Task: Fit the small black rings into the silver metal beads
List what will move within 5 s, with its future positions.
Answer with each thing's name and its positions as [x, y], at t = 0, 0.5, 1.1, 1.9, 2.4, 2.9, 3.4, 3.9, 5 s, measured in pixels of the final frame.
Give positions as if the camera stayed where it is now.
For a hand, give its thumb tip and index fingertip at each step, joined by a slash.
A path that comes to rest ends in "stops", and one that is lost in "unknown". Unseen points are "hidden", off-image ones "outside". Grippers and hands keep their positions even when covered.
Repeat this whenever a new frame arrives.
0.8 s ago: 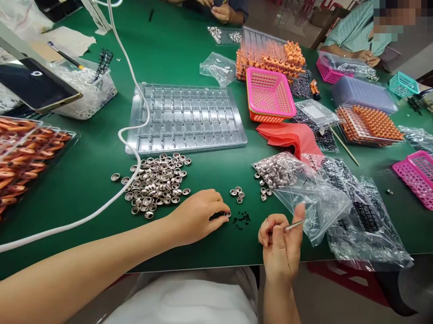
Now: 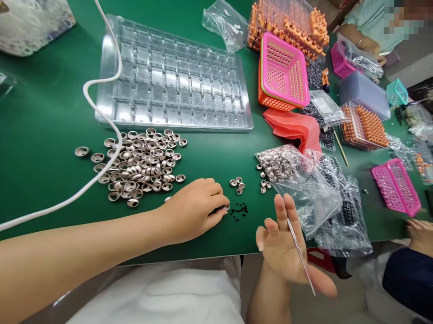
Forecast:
metal tweezers: [298, 249] [300, 247] [277, 225] [269, 233] [268, 234] [267, 241] [258, 235] stops
right hand: [327, 285]/[289, 200] [298, 241]/[283, 200] [258, 213]/[259, 208] [249, 221]/[251, 214] [248, 220]/[250, 215] [244, 225]/[247, 219] [239, 223]/[238, 217] stops

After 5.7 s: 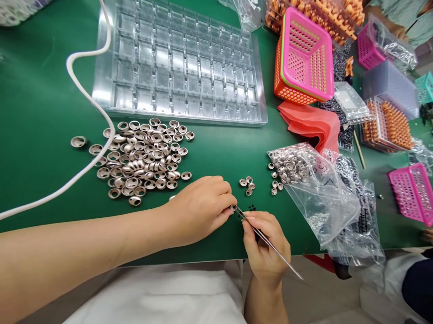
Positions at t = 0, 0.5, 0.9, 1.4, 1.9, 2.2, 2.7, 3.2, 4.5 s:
metal tweezers: [269, 243] [290, 234] [286, 234] [328, 255] [290, 235] [294, 229] [276, 226] [271, 221] [272, 227]
right hand: [247, 226]/[248, 222] [282, 227]/[324, 211] [283, 228]/[292, 206] [314, 241]/[297, 230] [278, 226]/[285, 205] [311, 224]/[285, 213] [293, 222]/[261, 224] [286, 217]/[256, 222] [288, 224]/[257, 229]

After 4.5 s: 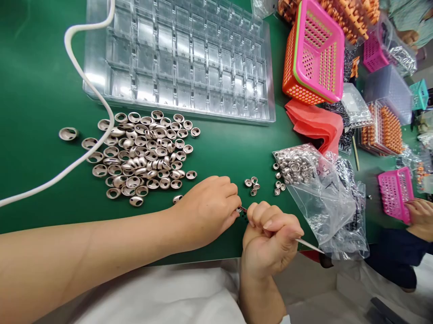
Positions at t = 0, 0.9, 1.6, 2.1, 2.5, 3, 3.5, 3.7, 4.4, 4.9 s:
metal tweezers: [282, 231] [277, 226] [279, 226] [281, 225] [279, 225] [278, 228] [274, 226] [283, 228] [286, 231] [291, 215]
left hand: [236, 209]/[236, 210] [238, 208]/[236, 211] [237, 209]/[235, 209] [237, 209]/[235, 210] [237, 209]/[235, 211] [237, 208]/[235, 211] [237, 207]/[234, 211] [238, 209]/[236, 210] [237, 210]/[235, 209] [187, 192]/[189, 195]
right hand: [298, 229]/[266, 233] [295, 220]/[264, 234] [300, 218]/[271, 233] [300, 217]/[271, 233] [297, 216]/[268, 233] [291, 217]/[265, 235] [286, 210]/[264, 232] [301, 218]/[273, 235] [304, 222]/[275, 234] [284, 221]/[292, 195]

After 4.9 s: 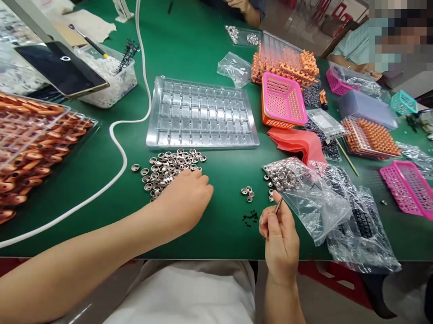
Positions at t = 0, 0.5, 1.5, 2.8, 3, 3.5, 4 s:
metal tweezers: [277, 210] [276, 237] [297, 239] [282, 246] [282, 247] [280, 243] [270, 236]
silver metal bead: [244, 192] [246, 191] [239, 213] stops
left hand: [199, 201]/[200, 203] [241, 197]/[244, 189] [236, 216]/[238, 215] stops
right hand: [272, 215]/[276, 194] [278, 229]/[283, 212] [284, 231]/[273, 218] [263, 240]/[262, 232] [262, 240]/[261, 233] [258, 234]/[259, 225] [253, 230]/[251, 221]

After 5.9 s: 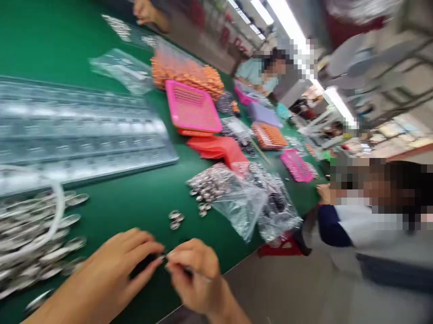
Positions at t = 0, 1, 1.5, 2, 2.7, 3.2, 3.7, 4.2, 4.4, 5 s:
metal tweezers: [189, 269] [196, 272] [204, 240] [215, 247] [200, 259] [207, 257] [184, 244] [183, 247] [181, 248] [179, 251]
right hand: [170, 271]/[166, 264] [178, 269]/[168, 263] [196, 251]/[223, 219] [209, 245]/[209, 231] [192, 261]/[180, 254] [198, 251]/[185, 259] [194, 234]/[180, 240] [201, 227]/[186, 264] [197, 230]/[182, 265] [189, 235]/[177, 268]

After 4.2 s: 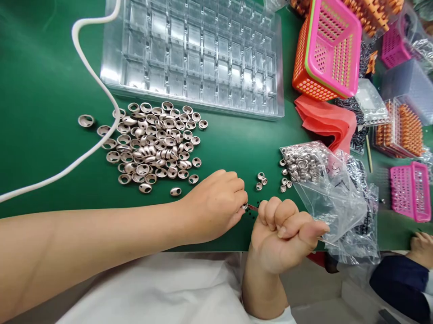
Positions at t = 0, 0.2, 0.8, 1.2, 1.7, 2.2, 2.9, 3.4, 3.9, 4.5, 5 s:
metal tweezers: [286, 222] [285, 223] [285, 226] [285, 225] [287, 228] [286, 229] [282, 232] [285, 232] [287, 232] [285, 228] [287, 223]
right hand: [325, 222]/[283, 239] [322, 223]/[281, 238] [311, 222]/[275, 237] [310, 220]/[275, 236] [314, 226]/[276, 239] [307, 223]/[273, 239] [301, 229]/[265, 239] [308, 229]/[269, 240] [314, 234]/[273, 242] [305, 224]/[270, 236] [308, 216]/[274, 232]

